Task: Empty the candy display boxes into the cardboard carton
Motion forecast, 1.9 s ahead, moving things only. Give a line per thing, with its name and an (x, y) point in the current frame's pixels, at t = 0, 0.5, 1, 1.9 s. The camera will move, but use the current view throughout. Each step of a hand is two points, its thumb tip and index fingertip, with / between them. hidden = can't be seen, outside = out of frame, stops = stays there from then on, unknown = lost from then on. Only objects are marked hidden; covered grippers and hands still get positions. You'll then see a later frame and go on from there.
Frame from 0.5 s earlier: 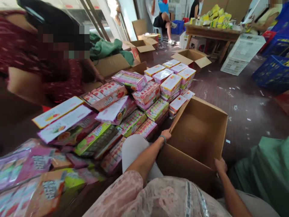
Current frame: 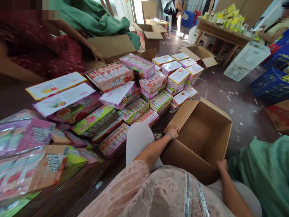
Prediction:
open brown cardboard carton: (200, 139) (194, 139) (190, 139) (192, 137)
peach-pink candy box with red fruit: (180, 99) (180, 99) (182, 97) (202, 97)
right hand: (219, 161)/(222, 162) (214, 155)/(215, 159) (213, 154)/(214, 158) (213, 152)/(216, 155)

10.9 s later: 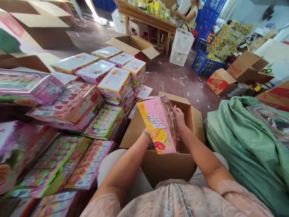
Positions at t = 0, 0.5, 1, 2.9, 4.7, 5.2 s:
pink and yellow grapefruit candy box: (158, 125) (170, 123) (165, 130) outside hidden hidden
green and pink candy box: hidden hidden hidden hidden (140, 106) (120, 117)

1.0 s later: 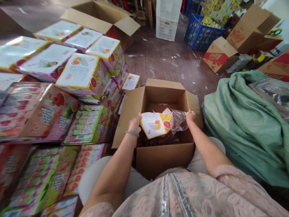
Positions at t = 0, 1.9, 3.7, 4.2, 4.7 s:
pink and yellow grapefruit candy box: (157, 124) outside hidden hidden hidden
green and pink candy box: hidden hidden (126, 99) (88, 124) (80, 121)
left hand: (143, 111)/(140, 116) (161, 133)/(156, 133) (127, 99)/(122, 100) (74, 138)/(89, 130) (69, 136)/(85, 127)
right hand: (187, 109)/(186, 112) outside (132, 117)/(134, 117) (133, 138)/(136, 133) unknown

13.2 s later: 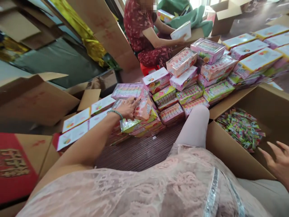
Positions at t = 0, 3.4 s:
peach-orange candy box with red fruit: (141, 107) (274, 120)
left hand: (135, 120)/(140, 98) (267, 104)/(269, 111)
right hand: (263, 151)/(270, 137) outside

